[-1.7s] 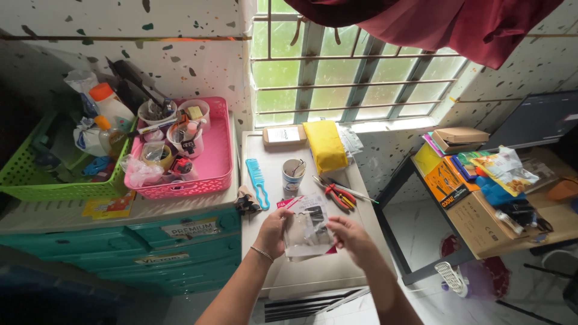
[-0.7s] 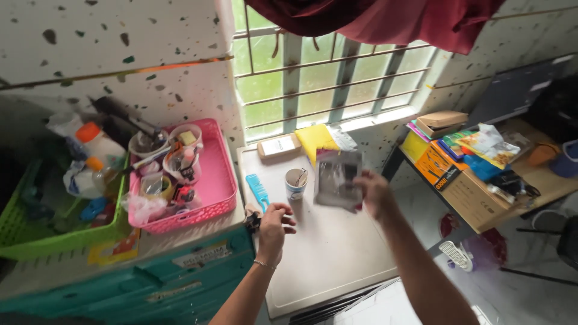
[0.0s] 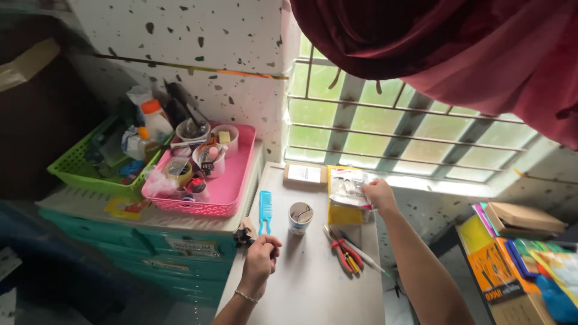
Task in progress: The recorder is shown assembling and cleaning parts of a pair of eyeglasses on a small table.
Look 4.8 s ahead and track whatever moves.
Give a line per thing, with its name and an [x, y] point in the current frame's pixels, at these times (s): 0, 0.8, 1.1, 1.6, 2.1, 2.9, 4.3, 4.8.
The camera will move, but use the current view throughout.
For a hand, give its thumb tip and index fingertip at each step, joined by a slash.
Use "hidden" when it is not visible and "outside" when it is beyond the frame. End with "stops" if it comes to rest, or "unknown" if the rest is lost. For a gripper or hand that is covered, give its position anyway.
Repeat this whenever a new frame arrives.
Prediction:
brown and black cloth: [244, 234] [244, 234] [240, 239] [234, 249] [325, 285] [277, 299] outside outside
white and blue paper cup: [300, 218] [300, 218] [300, 218] [300, 218] [300, 218] [297, 222] [267, 240] [265, 245]
left hand: [271, 246]/[279, 246] [276, 251]/[282, 252] [249, 250]/[255, 240] [232, 257]/[219, 235] [276, 271]/[274, 252] [300, 237]/[287, 206] [273, 261]/[266, 226] [271, 264]/[265, 230]
right hand: [363, 189]/[366, 191] [351, 188]/[344, 184] [290, 258]/[284, 251] [240, 247]/[241, 244] [341, 276]/[341, 273] [284, 312]/[277, 303] outside outside/[263, 321]

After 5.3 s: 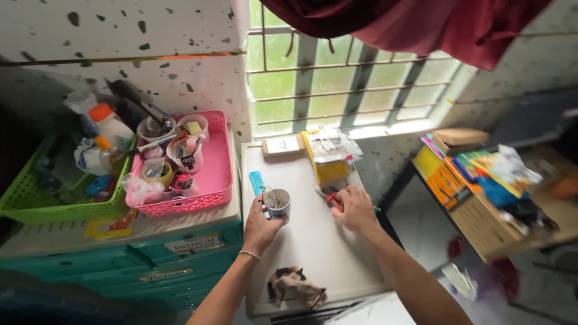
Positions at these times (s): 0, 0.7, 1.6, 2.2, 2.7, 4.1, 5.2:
white and blue paper cup: [276, 203] [283, 190] [328, 214] [321, 219] stops
left hand: [286, 216]/[269, 194] [292, 203]/[273, 183] [329, 232]/[319, 200] [264, 215]/[270, 217] [193, 240]/[195, 221] [150, 169]/[142, 151] [154, 168]/[157, 166]
right hand: [334, 207]/[338, 195] [331, 204]/[348, 193] [333, 232]/[337, 195] [338, 208]/[340, 198] [220, 219]/[204, 216] [207, 130]/[207, 129] [193, 117]/[203, 125]

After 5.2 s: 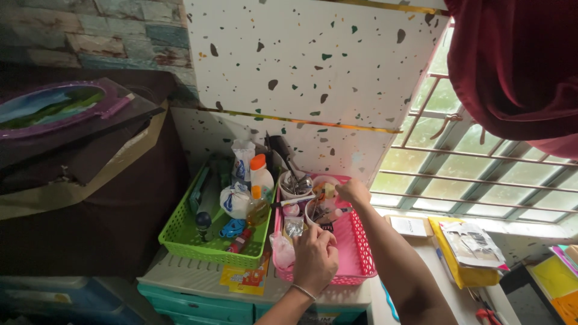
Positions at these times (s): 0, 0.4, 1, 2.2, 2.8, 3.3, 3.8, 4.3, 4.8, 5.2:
white and blue paper cup: outside outside outside outside [451, 260] [457, 269] [465, 271] stops
clear plastic tub of small items: [326, 189] [359, 182] outside outside stops
small cream box: [329, 190] [364, 178] outside outside outside outside outside outside outside outside
left hand: [330, 248]/[333, 247] [335, 250]/[336, 246] [355, 263]/[353, 256] outside outside outside outside outside/[412, 322] outside/[431, 324] outside/[441, 323]
right hand: [337, 187]/[343, 195] [377, 179]/[376, 187] outside outside [441, 264]/[462, 241] [449, 271]/[471, 250] outside outside outside outside

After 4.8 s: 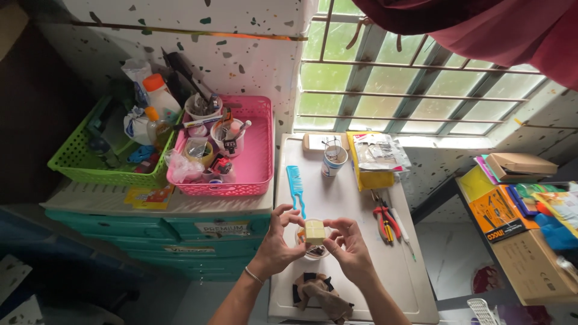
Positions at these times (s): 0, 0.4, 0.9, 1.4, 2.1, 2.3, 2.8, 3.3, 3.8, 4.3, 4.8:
small cream box lid: [314, 227] [322, 234] [323, 234] [321, 235] [330, 225] [331, 227] [329, 226] [318, 233] [317, 229] [320, 224] [317, 221]
left hand: [311, 247]/[292, 205] [312, 250]/[300, 203] [312, 250]/[300, 201] [312, 251]/[302, 205] [308, 248]/[300, 207] [303, 246]/[299, 206] [308, 246]/[302, 207] [310, 251]/[302, 210] [310, 244]/[300, 208] [310, 235]/[311, 214] [309, 239]/[305, 207]
right hand: [326, 243]/[333, 224] [324, 248]/[331, 223] [322, 250]/[327, 227] [322, 250]/[323, 231] [337, 233]/[334, 220] [338, 234]/[336, 223] [338, 233]/[337, 225] [323, 246]/[325, 236] [320, 243]/[323, 232] [322, 242]/[323, 221] [329, 228]/[322, 217]

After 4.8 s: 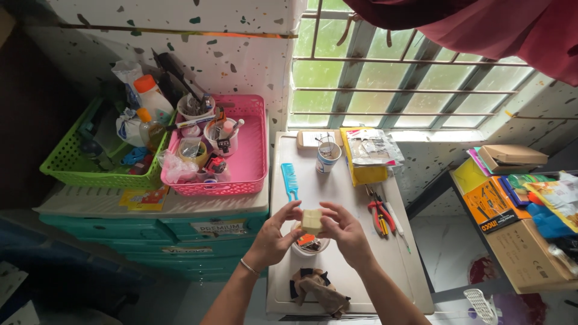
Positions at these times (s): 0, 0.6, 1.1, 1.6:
small cream box: [312, 220] [312, 225] [327, 146] [328, 150]
left hand: [304, 233]/[300, 202] [307, 221]/[306, 207] [297, 216]/[292, 199] [294, 220]/[294, 210]
right hand: [323, 221]/[316, 211] [321, 224]/[318, 213] [337, 139]/[334, 133] [336, 153]/[329, 145]

